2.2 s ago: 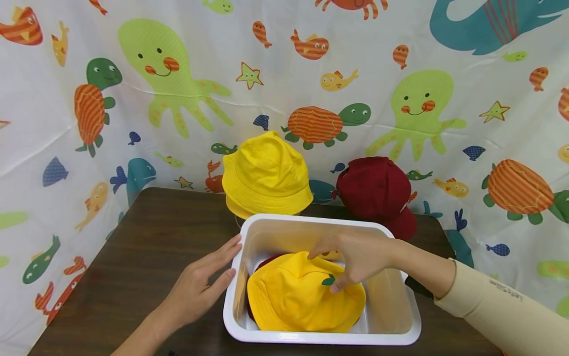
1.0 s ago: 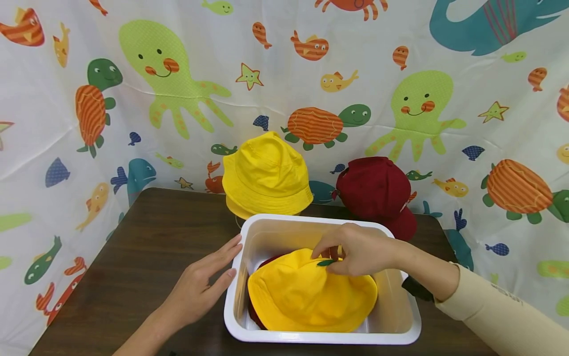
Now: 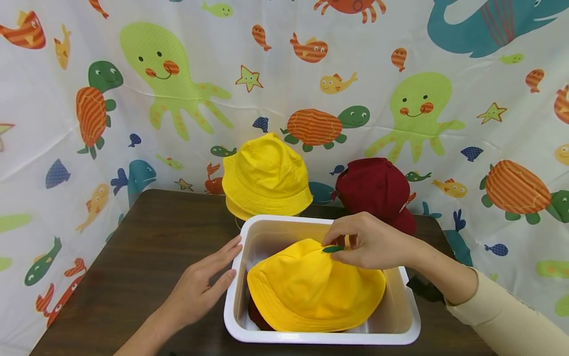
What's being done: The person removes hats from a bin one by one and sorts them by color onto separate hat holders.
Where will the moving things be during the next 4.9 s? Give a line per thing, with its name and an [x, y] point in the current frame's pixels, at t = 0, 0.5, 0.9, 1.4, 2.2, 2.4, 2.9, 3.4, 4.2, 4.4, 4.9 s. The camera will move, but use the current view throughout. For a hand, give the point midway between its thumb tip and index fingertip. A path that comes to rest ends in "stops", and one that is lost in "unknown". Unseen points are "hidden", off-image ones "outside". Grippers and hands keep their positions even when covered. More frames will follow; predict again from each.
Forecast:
yellow bucket hat with green sprout: [316, 287] [316, 276] [316, 270] [315, 253] [310, 208] [310, 197] [307, 174] [297, 156] [280, 147] [277, 151] [270, 159]
right hand: [309, 252] [317, 239] [319, 233] [323, 208] [318, 159] [317, 145] [312, 116] [300, 96] [284, 95] [279, 101] [266, 111]

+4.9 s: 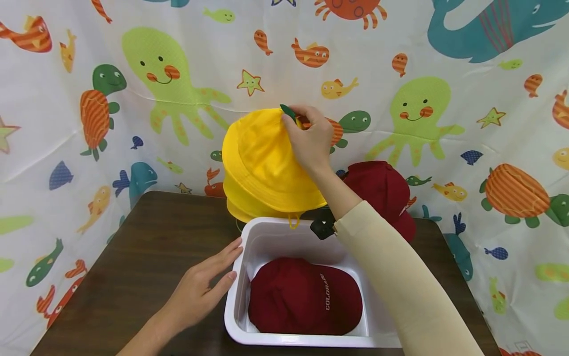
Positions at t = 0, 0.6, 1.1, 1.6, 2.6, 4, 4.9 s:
yellow bucket hat with green sprout: [271, 161] [266, 169] stops
left hand: [224, 259] [223, 260] [223, 260] [223, 260] [201, 199] [209, 182] [210, 182]
right hand: [268, 114] [260, 124] [253, 135] [256, 137] [299, 146] [295, 175] [294, 184]

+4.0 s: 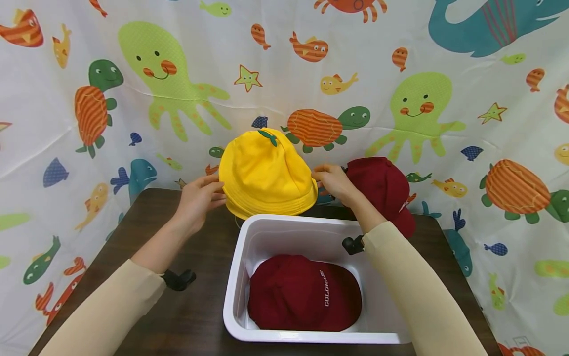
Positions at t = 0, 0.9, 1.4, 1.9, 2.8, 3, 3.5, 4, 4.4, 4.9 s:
left hand: [207, 179] [209, 179] [211, 185] [200, 173] [208, 185] [209, 196] [217, 233] [225, 253] stops
right hand: [294, 172] [293, 181] [292, 184] [297, 174] [305, 171] [303, 178] [296, 199] [283, 227] [274, 244] [268, 259]

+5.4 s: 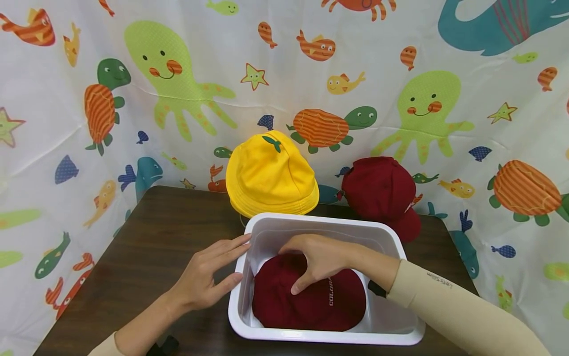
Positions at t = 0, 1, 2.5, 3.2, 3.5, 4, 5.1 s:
maroon baseball cap with white lettering: [309, 295] [309, 296] [307, 290] [313, 285] [316, 277] [322, 259] [349, 210]
right hand: [269, 269] [277, 288] [293, 276] [305, 268] [311, 258] [328, 240] [363, 185]

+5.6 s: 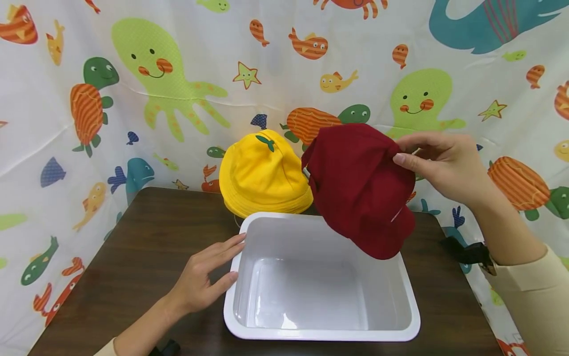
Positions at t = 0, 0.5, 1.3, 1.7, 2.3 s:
maroon baseball cap with white lettering: [359, 188] [388, 161] [397, 168] [391, 176] [383, 184]
right hand: [376, 153] [403, 124] [403, 131] [394, 141] [382, 152]

